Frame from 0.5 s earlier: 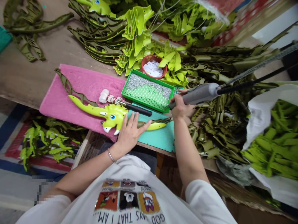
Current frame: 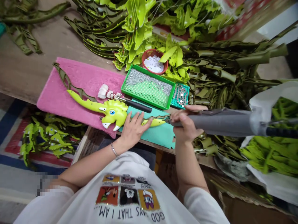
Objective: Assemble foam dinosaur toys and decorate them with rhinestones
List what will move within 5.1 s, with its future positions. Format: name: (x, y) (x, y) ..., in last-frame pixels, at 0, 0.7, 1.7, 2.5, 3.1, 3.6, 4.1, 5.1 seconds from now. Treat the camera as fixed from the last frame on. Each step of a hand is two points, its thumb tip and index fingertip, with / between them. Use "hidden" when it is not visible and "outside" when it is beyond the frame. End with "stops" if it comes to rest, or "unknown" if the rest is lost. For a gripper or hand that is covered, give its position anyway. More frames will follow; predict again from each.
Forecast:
green dinosaur toy bow: (115, 114) (115, 114) (105, 121) (75, 132) (77, 131) (78, 131) (67, 139) (51, 143)
gray electric screwdriver: (219, 123) (200, 122) (173, 78) (138, 62) stops
cloth-wrapped hammer with black handle: (125, 100) (125, 100) (125, 100) (123, 103) (105, 110) (105, 117) (112, 112) (123, 101)
left hand: (142, 125)/(152, 120) (141, 125)/(152, 120) (86, 116)/(95, 103) (72, 144)/(61, 128) (73, 145)/(64, 128) (74, 145)/(64, 128) (59, 155)/(54, 136) (59, 146)/(55, 133)
right hand: (183, 112)/(188, 110) (167, 119)/(173, 117) (148, 84)/(155, 81) (128, 105)/(134, 99) (96, 122)/(89, 111) (97, 124)/(90, 115) (107, 116)/(104, 105) (138, 93)/(134, 90)

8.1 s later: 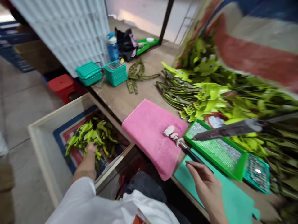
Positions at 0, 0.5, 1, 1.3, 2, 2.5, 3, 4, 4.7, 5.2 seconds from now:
lime dinosaur half shell with olive limb: hidden hidden (199, 91) (193, 96) (166, 88) (200, 179) (206, 180) (208, 177) (205, 177) (204, 176)
left hand: (104, 130)/(103, 129) (149, 94)/(149, 86) (196, 85)/(198, 77) (186, 92)/(188, 82) (164, 99)/(157, 82) (190, 178)/(188, 166) (198, 182)/(198, 172) (199, 179)/(197, 168) stops
right hand: (188, 165)/(188, 163) (197, 169)/(192, 169) (266, 194)/(258, 190) (276, 184)/(267, 179) outside/(290, 193) (269, 187)/(270, 182) (223, 204)/(223, 198) (272, 189)/(279, 184) (229, 202)/(236, 197) (228, 202)/(236, 197)

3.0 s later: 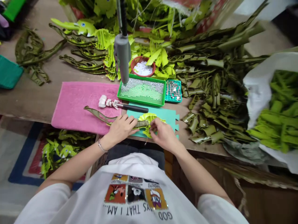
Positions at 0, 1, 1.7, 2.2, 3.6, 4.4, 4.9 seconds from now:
left hand: (137, 129)/(134, 122) (139, 126)/(135, 119) (139, 126)/(136, 119) (139, 127)/(136, 120) (150, 131)/(149, 128) (145, 126)/(147, 125) (142, 128)/(149, 121)
right hand: (152, 131)/(150, 128) (179, 99)/(181, 94) (153, 128)/(154, 122) (152, 128)/(155, 121) (151, 133)/(153, 129) (150, 128)/(151, 127) (151, 129)/(150, 127)

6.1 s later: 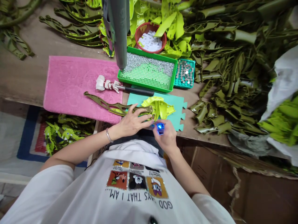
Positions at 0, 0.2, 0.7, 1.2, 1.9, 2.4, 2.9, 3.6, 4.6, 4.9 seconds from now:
lime dinosaur face shell: hidden hidden hidden hidden hidden hidden hidden hidden (195, 92) (162, 105)
left hand: (143, 122)/(152, 123) (143, 123)/(151, 125) (145, 126)/(151, 124) (144, 126)/(151, 124) (150, 130)/(155, 122) (151, 131)/(154, 122) (148, 125)/(153, 124) (149, 125)/(154, 123) (150, 127)/(154, 122) (150, 128)/(155, 122)
right hand: (156, 125)/(155, 122) (155, 125)/(155, 122) (159, 123)/(160, 122) (158, 121)/(162, 123) (160, 121)/(161, 123) (182, 41)/(179, 36) outside outside (213, 88)/(220, 83) (176, 107)/(173, 100)

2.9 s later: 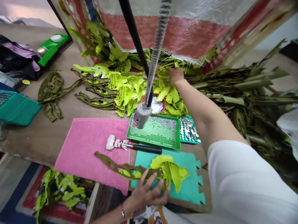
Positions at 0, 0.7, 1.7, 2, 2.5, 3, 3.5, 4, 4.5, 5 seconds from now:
lime dinosaur half shell with olive limb: (154, 172) (155, 173) (153, 171) (151, 175) (153, 173) (152, 181) (151, 177) (152, 177) (151, 176) (154, 171)
lime dinosaur face shell: hidden hidden (208, 164) (175, 169) (180, 168) (170, 176) (169, 174) (169, 174) (169, 175) (171, 167)
left hand: (161, 188)/(167, 189) (162, 189)/(168, 190) (163, 195)/(168, 190) (163, 197)/(169, 190) (162, 196)/(170, 189) (158, 191)/(157, 178) (154, 179)/(155, 169) (154, 179)/(154, 171) (154, 179)/(155, 172) (150, 172)/(154, 160)
right hand: (166, 73)/(168, 74) (171, 76)/(171, 75) (229, 170)/(233, 158) (191, 176)/(186, 163) (198, 183)/(196, 174) (190, 183)/(184, 176) (189, 181)/(183, 173) (189, 182)/(183, 174) (185, 177)/(181, 169) (171, 195)/(172, 183)

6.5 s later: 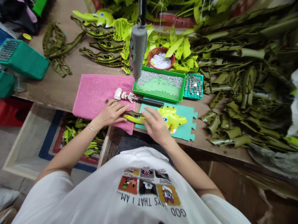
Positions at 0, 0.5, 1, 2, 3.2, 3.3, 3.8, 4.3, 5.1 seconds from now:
lime dinosaur half shell with olive limb: (151, 119) (152, 121) (152, 120) (139, 112) (139, 115) (139, 115) (137, 116) (137, 115) (135, 111)
lime dinosaur face shell: (168, 118) (166, 121) (166, 120) (151, 116) (151, 117) (151, 117) (150, 117) (151, 116) (149, 115)
olive curved bow limb: hidden hidden hidden hidden hidden (198, 103) (190, 114) (194, 117) (192, 120)
left hand: (128, 119)/(129, 107) (156, 124)/(159, 113) (155, 122)/(160, 112) (149, 126)/(152, 106) (150, 128)/(151, 107) (150, 127)/(150, 106) (148, 127)/(150, 108) (148, 127)/(151, 107) (147, 126)/(147, 107)
right hand: (146, 119)/(141, 112) (183, 110)/(179, 114) (183, 110)/(182, 114) (211, 80)/(210, 78) unknown

